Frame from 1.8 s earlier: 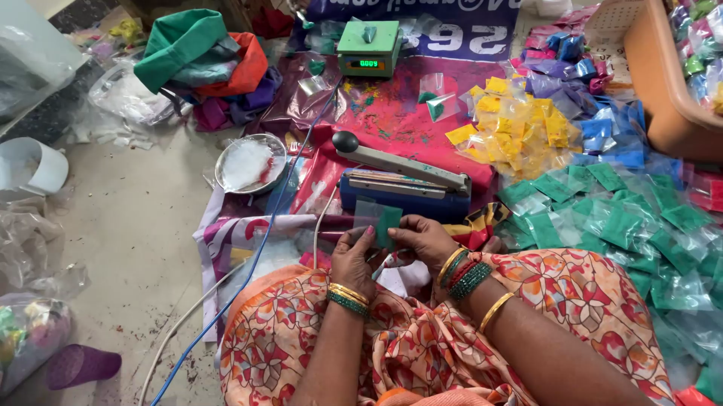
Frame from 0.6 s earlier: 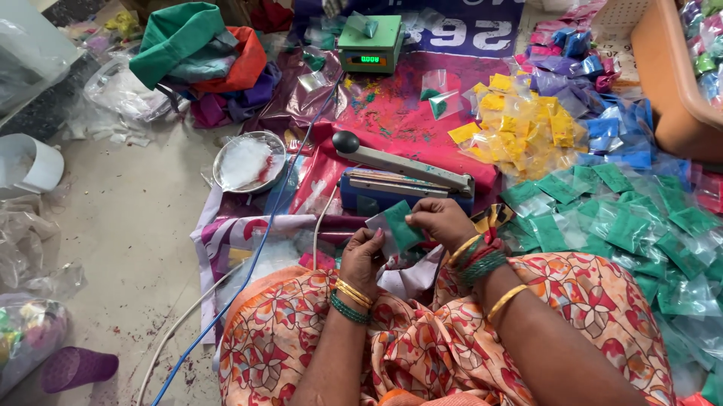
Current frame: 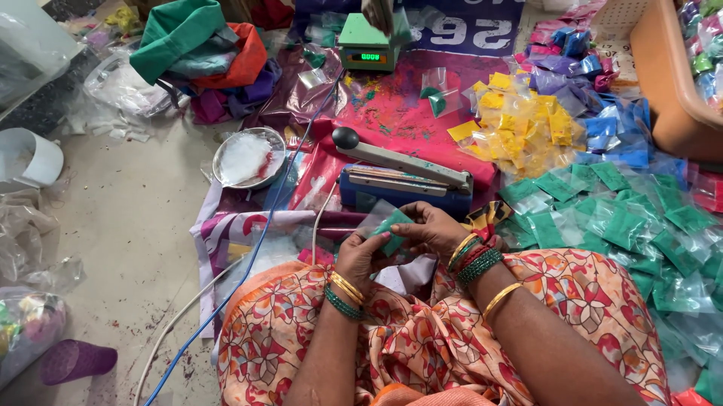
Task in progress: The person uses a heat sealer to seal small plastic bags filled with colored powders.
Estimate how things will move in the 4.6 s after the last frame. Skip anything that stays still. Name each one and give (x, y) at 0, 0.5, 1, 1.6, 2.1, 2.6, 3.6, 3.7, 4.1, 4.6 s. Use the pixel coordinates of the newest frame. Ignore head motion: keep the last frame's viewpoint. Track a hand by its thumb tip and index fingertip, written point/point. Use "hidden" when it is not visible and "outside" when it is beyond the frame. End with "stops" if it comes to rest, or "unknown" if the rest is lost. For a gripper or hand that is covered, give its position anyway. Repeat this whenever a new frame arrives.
small bag of green powder: (387, 227) (390, 231) (444, 211) hidden hidden hidden hidden hidden hidden hidden
small bag of green powder: (442, 103) (442, 103) (442, 103) (442, 103) (431, 97) (442, 90) (411, 232) (410, 234) (405, 233) (400, 229)
left hand: (384, 234)/(384, 230) (381, 230)/(384, 231) (359, 233)/(358, 227) (374, 203)/(386, 208) (372, 208)/(388, 211) (383, 200)/(396, 201) (400, 229)/(398, 225) (399, 228)/(393, 227) (394, 225)/(391, 227) (390, 217)/(387, 221)
right hand: (397, 226)/(398, 215) (401, 206)/(398, 222) (456, 203)/(455, 202) (512, 155)/(519, 147) (441, 107)/(451, 96) (460, 94)/(463, 89) (424, 232)/(422, 224) (424, 234)/(425, 228) (420, 236)/(424, 227) (421, 231)/(420, 226)

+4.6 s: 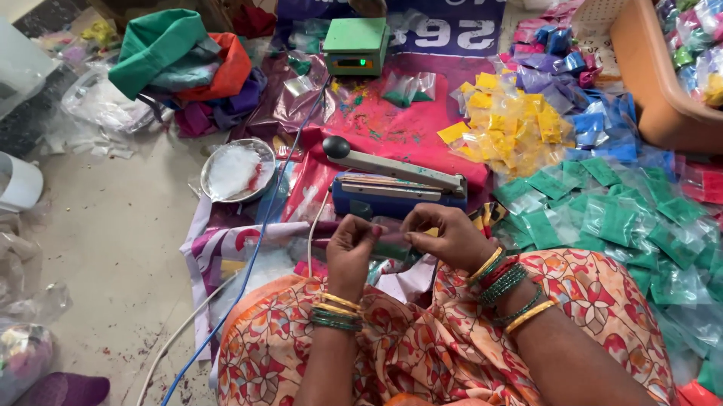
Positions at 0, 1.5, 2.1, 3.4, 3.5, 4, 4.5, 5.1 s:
blue heat sealer with lever: (399, 187) (383, 185) (387, 194) stops
small bag of green powder: (389, 240) (379, 198) (385, 195) (390, 202) (391, 202) (385, 210) (378, 239) (371, 241)
left hand: (378, 228)/(375, 232) (345, 108)/(319, 95) (350, 143)/(321, 131) (361, 228)/(360, 225) (366, 218)/(370, 216) (375, 213)/(375, 207) (369, 235)/(370, 233) (355, 249)/(358, 249)
right hand: (410, 240)/(409, 235) (385, 207)/(384, 206) (392, 202)/(391, 205) (400, 206)/(396, 211) (402, 207)/(396, 208) (396, 203)/(395, 202) (386, 232)/(386, 231) (389, 241)/(390, 239)

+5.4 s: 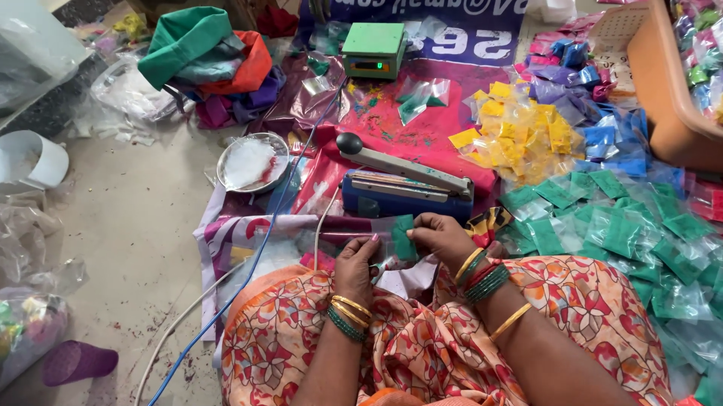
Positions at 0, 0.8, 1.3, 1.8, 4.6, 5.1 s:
bunch of green powder bags: (420, 99) (420, 99) (420, 99) (420, 99) (381, 93) (399, 80)
right hand: (410, 231)/(410, 234) (412, 224)/(414, 229) (407, 224)/(406, 229) (411, 234)/(410, 224) (384, 98)/(403, 90) (412, 77)/(424, 82)

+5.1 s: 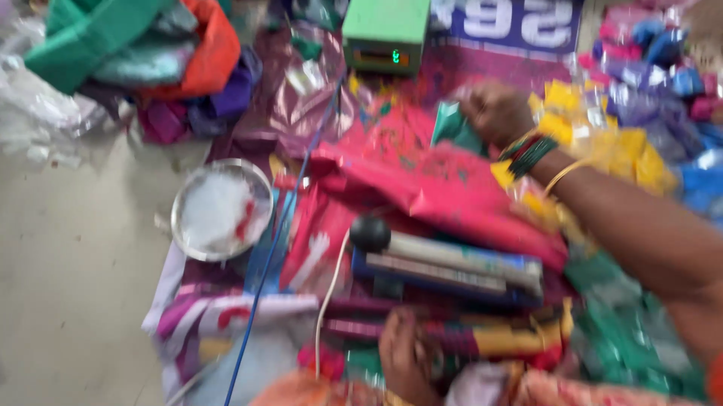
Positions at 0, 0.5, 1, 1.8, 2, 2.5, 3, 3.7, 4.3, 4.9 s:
bunch of green powder bags: (455, 126) outside outside outside outside stops
small bag of green powder: hidden hidden hidden hidden (410, 341) (439, 385) (438, 383) (449, 388) (455, 395) (453, 395)
left hand: (407, 318)/(421, 313) (368, 310)/(370, 302) (405, 353)/(382, 330) (385, 333)/(378, 328) (369, 334)/(351, 312) (427, 382)/(427, 373) (428, 376)/(424, 373) (436, 387)/(428, 391) (441, 393)/(433, 395) (443, 391)/(441, 390)
right hand: (461, 101)/(477, 106) (448, 364)/(469, 352) (416, 377)/(421, 357) (444, 405)/(452, 384) (449, 391)/(455, 377) (475, 376)/(468, 369) (463, 372)/(457, 365) (473, 366)/(461, 362) (488, 389)/(482, 386) (489, 382)/(494, 387)

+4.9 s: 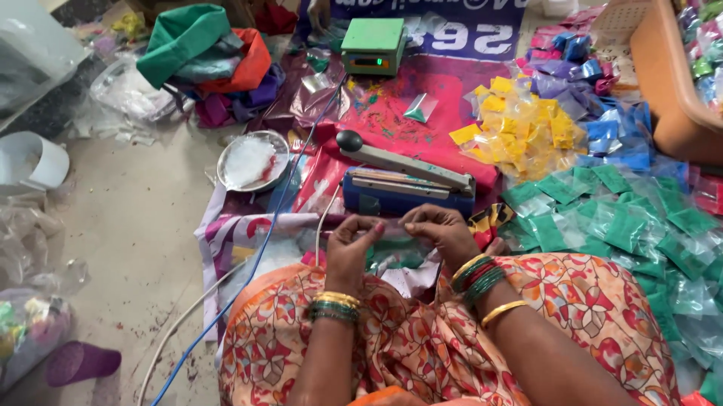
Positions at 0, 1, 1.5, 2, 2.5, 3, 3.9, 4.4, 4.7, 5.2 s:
small bag of green powder: (391, 237) (382, 211) (381, 198) (395, 190) (397, 191) (398, 194) (399, 198) (399, 198) (396, 204) (385, 237)
left hand: (383, 229)/(382, 230) (333, 196)/(317, 188) (366, 108)/(339, 95) (364, 124)/(337, 116) (357, 135)/(335, 129) (359, 134)/(334, 126) (371, 203)/(364, 199) (387, 199)/(385, 198) (383, 207)/(381, 204) (372, 232)/(373, 232)
right hand: (411, 223)/(414, 224) (393, 218)/(390, 221) (389, 204)/(388, 206) (401, 193)/(400, 193) (403, 194)/(401, 198) (407, 213)/(412, 211) (411, 198)/(409, 208) (413, 196)/(406, 198) (410, 195)/(407, 195) (400, 221)/(398, 221)

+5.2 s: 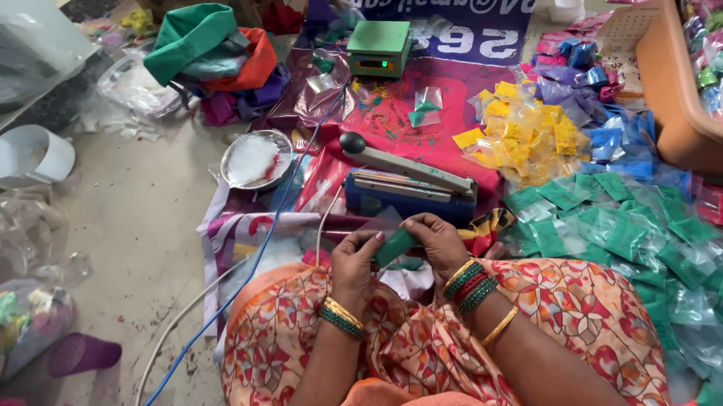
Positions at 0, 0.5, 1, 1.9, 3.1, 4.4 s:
left hand: (379, 235)/(380, 234) (379, 244)/(378, 245) (384, 247)/(384, 251) (380, 245)/(380, 247) (334, 226)/(337, 227) (350, 220)/(361, 213)
right hand: (407, 225)/(405, 224) (406, 243)/(406, 243) (412, 230)/(413, 238) (409, 239)/(405, 239) (634, 222)/(649, 215) (437, 114)/(438, 112)

